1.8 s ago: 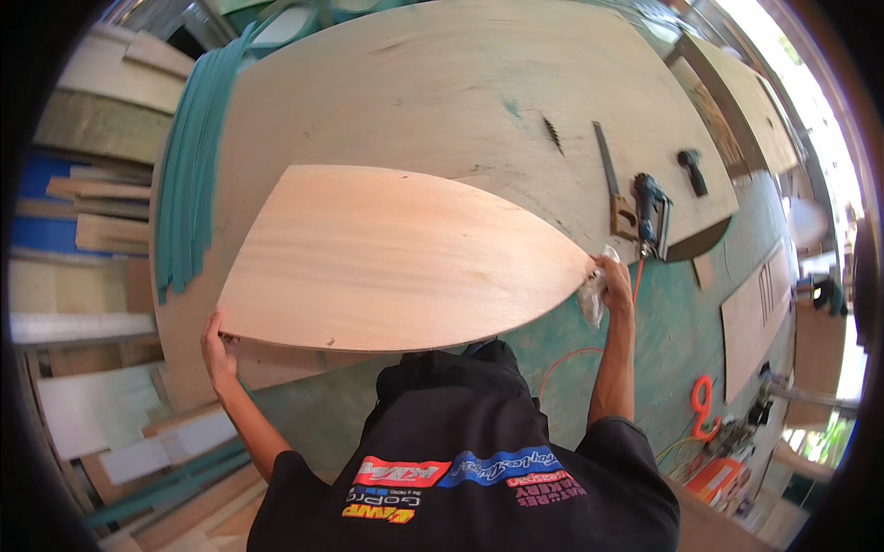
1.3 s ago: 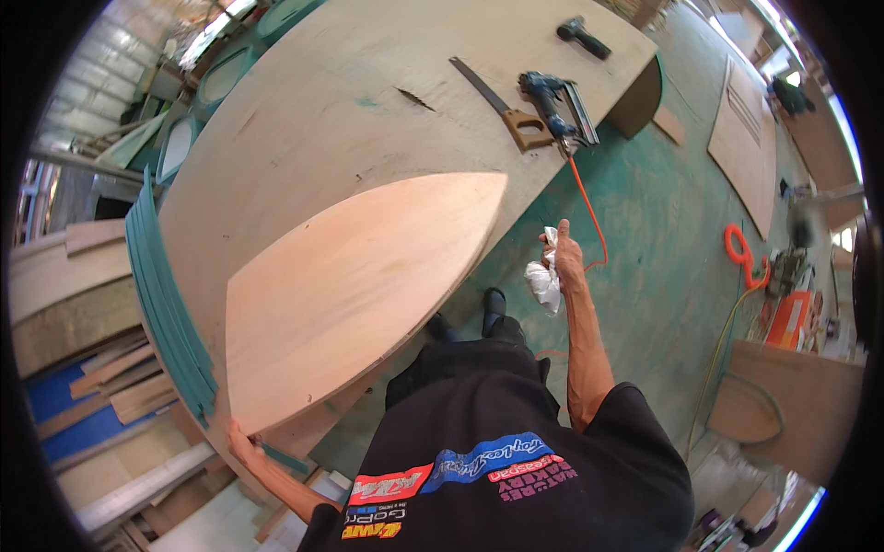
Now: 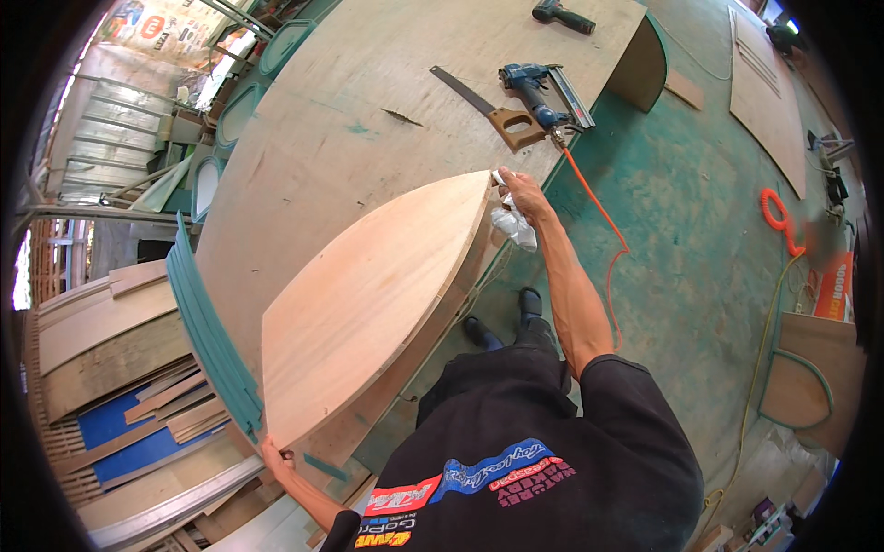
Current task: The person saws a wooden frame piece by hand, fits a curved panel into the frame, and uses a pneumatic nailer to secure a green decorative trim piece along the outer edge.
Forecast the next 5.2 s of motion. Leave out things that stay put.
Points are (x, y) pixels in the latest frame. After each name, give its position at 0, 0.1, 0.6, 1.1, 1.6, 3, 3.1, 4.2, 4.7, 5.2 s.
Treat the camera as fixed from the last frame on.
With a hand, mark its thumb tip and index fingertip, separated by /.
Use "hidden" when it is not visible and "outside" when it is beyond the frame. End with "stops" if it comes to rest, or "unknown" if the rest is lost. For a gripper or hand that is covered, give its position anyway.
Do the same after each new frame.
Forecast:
pointed curved plywood panel: (366, 297) (367, 297) (368, 295) (370, 297) (371, 305) (348, 344) (347, 342) (344, 346) stops
white plastic glue bag: (512, 224) (513, 224) (508, 231) (489, 264) (458, 329) (448, 410) (440, 400) (448, 379) (446, 358) (417, 397)
left hand: (265, 433)/(273, 436) (266, 433)/(274, 436) (270, 437)/(280, 442) (282, 441)/(289, 442) (304, 438)/(314, 434) (309, 432)/(322, 424) (309, 431)/(323, 423) (319, 434)/(333, 425) stops
right hand: (501, 167)/(490, 182) (502, 168)/(491, 182) (498, 176)/(487, 191) (485, 209)/(475, 226) (463, 275)/(453, 287) (460, 372)/(444, 374) (452, 364)/(435, 366) (458, 344)/(441, 344) (441, 320)/(430, 320) (412, 364)/(404, 367)

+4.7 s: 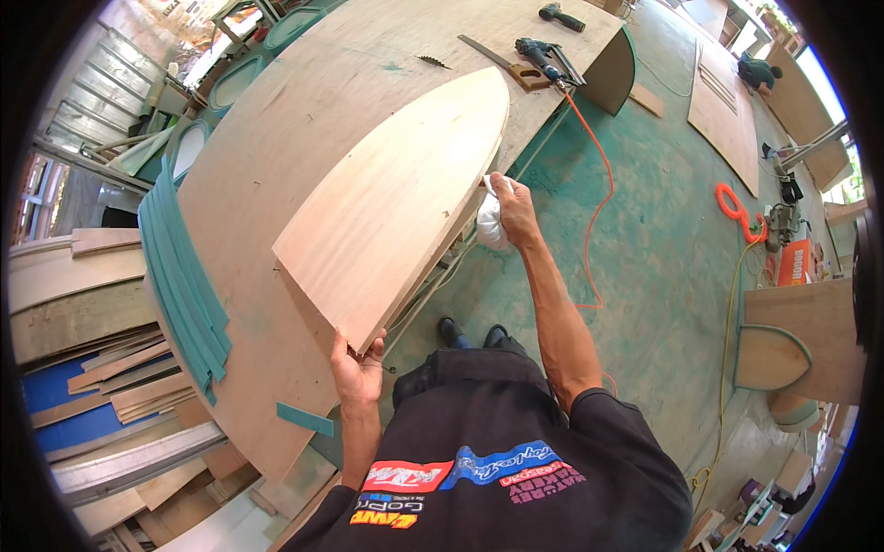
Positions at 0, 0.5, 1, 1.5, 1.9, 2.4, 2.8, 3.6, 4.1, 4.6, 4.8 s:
pointed curved plywood panel: (391, 203) (393, 195) (396, 192) (404, 187) (417, 176) (407, 197) (398, 207) (394, 209) (409, 221) (401, 226) (401, 231)
white plastic glue bag: (492, 221) (470, 249) (450, 304) (439, 332) (431, 344) (486, 358) (556, 338) (528, 254) (561, 175) (525, 78) (495, 54)
left hand: (334, 327)/(354, 317) (340, 321)/(357, 311) (363, 313)/(379, 308) (376, 291)/(393, 296) (386, 280)/(398, 293) (366, 313)/(377, 314) (357, 328)/(361, 339) (336, 327)/(335, 339) (338, 322)/(340, 340) (345, 328)/(342, 344) (378, 345)/(373, 359)
right hand: (494, 173)/(478, 182) (473, 201)/(459, 215) (452, 256)/(441, 271) (437, 286)/(428, 298) (430, 300)/(425, 311) (484, 316)/(467, 330) (564, 296)/(546, 308) (532, 209)/(515, 221) (566, 133)/(553, 144) (526, 65)/(519, 63) (488, 49)/(485, 47)

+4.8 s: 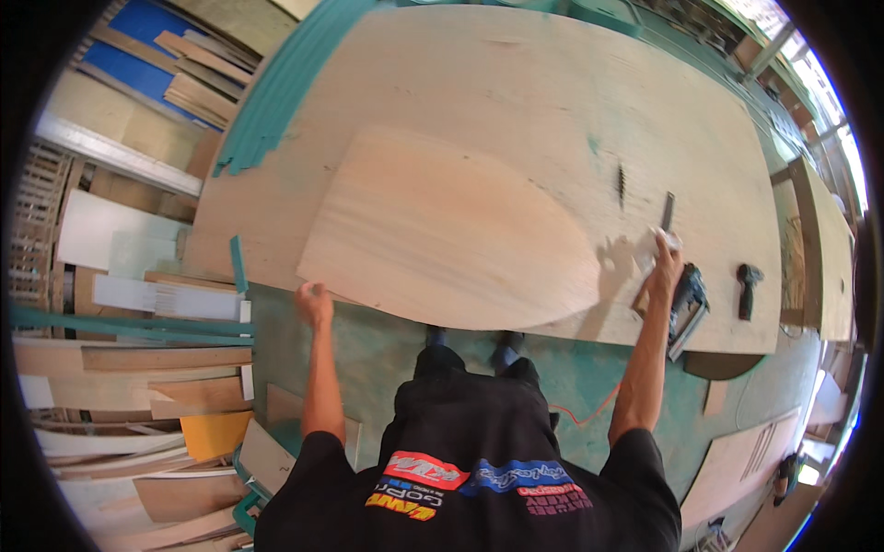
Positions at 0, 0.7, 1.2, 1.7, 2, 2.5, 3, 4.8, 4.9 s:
left hand: (319, 282)/(309, 283) (325, 305)/(321, 304) (335, 254)/(309, 254) (337, 244)/(311, 245) (334, 239)/(309, 240) (314, 252)/(301, 254) (270, 288)/(277, 293) (239, 236)/(242, 255) (240, 241)/(241, 260)
right hand: (657, 238)/(662, 232) (653, 249)/(662, 232) (597, 274)/(604, 271) (594, 266)/(601, 265) (594, 264)/(601, 262) (509, 268)/(516, 253) (393, 344)/(394, 333) (320, 262)/(331, 273) (314, 250)/(326, 259)

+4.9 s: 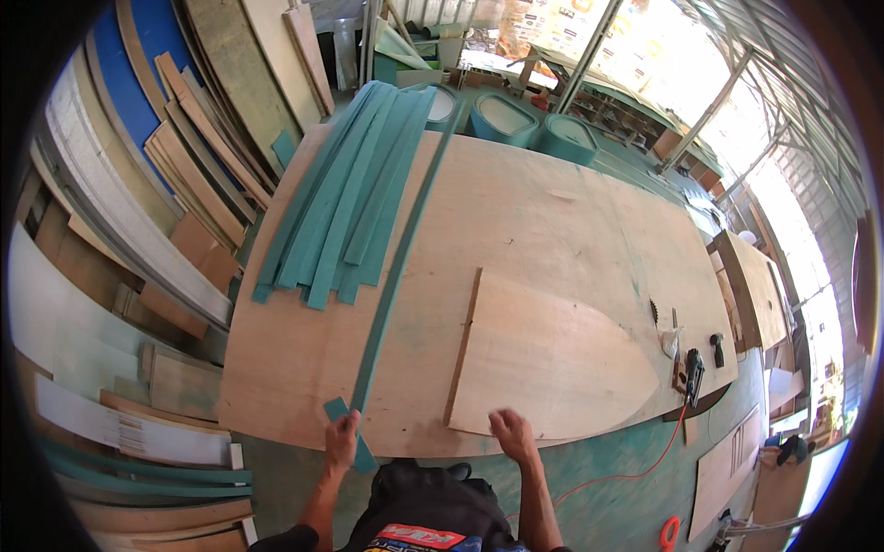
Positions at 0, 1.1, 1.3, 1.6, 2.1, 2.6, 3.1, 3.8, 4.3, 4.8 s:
long green trim strip: (398, 269) (599, 497) (584, 503) (562, 483) (564, 469) (613, 433) (623, 428) (622, 427) (620, 422) (623, 420)
short green trim offcut: (354, 437) (341, 416) (418, 347) (512, 344) (526, 352) stops
left hand: (355, 413)/(351, 435) (349, 403)/(324, 380) (409, 359)/(410, 328) (514, 353)/(536, 333) (598, 430)/(599, 415) (638, 417)/(636, 409) (631, 429)/(625, 426) (614, 433)/(610, 433) stops
right hand: (494, 414)/(494, 419) (634, 486)/(626, 474) (620, 489)/(609, 484) (551, 469)/(542, 475) (542, 468)/(523, 470) (523, 498)/(509, 495) (536, 527)/(514, 517) (653, 392)/(648, 394) (647, 389)/(645, 386) (647, 390)/(643, 387)

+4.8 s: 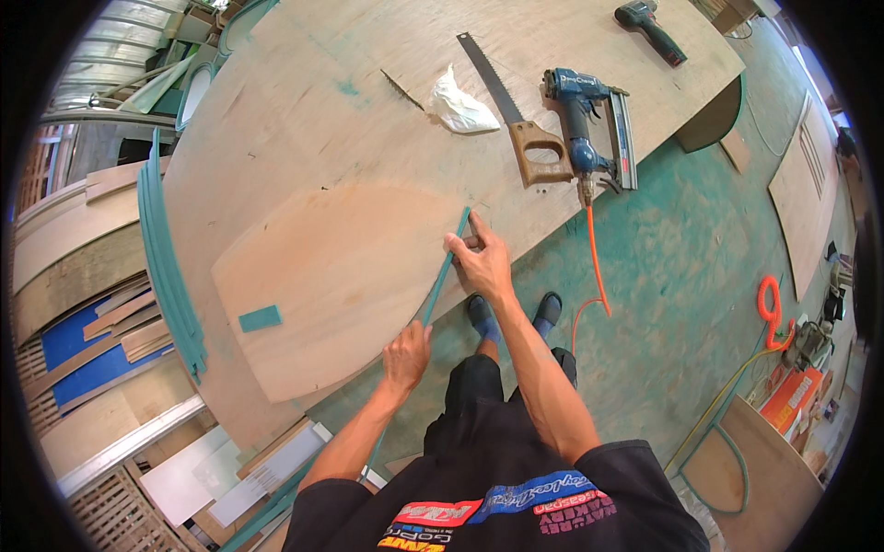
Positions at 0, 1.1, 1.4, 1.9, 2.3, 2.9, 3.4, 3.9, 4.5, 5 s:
long green trim strip: (425, 315) (434, 296) (434, 301) (456, 226) (457, 223) (455, 219) stops
left hand: (428, 329)/(416, 338) (441, 214)/(441, 198) (442, 212)/(438, 198) (458, 228)/(452, 232) (458, 224)/(452, 235) (457, 222)/(450, 230) (456, 222)/(450, 232) (457, 222)/(451, 230) (456, 220)/(448, 224) (455, 218)/(444, 222)

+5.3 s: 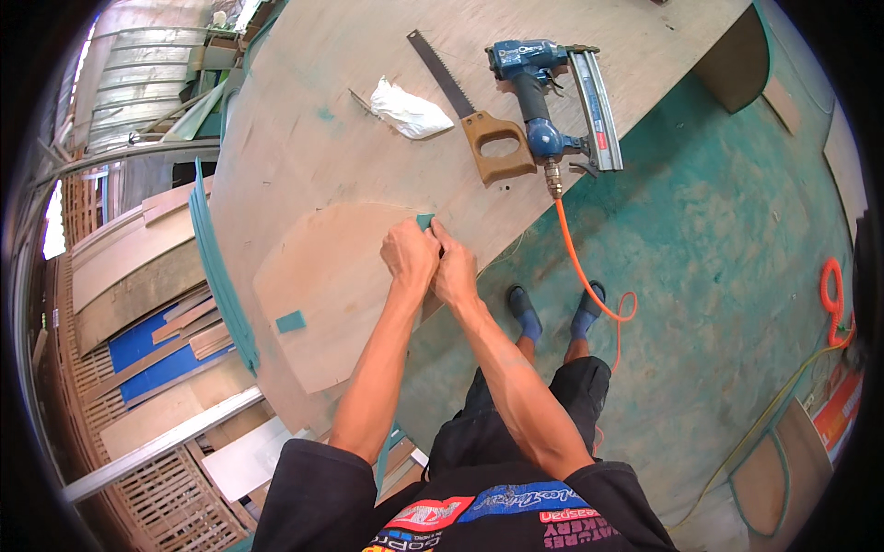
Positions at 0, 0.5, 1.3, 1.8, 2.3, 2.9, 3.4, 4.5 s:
long green trim strip: (424, 222) (421, 233) (424, 232) (424, 232) (422, 242) (420, 241) (421, 241) (412, 273)
blue pneumatic nailer: (551, 101) (550, 98) (523, 259) (484, 262) (484, 261) (483, 260) (483, 262) (479, 274)
left hand: (429, 233)/(418, 238) (430, 234)/(416, 245) (433, 233)/(419, 242) (432, 234)/(419, 241) (426, 252)/(418, 246) (426, 249)/(414, 240) (427, 249)/(417, 241) (416, 285)/(403, 276)
right hand: (421, 246)/(436, 221) (514, 106)/(554, 78) (524, 250)/(527, 258) (483, 251)/(486, 260) (478, 253)/(481, 262) (475, 252)/(473, 258) (472, 254)/(480, 267) (471, 265)/(476, 273)

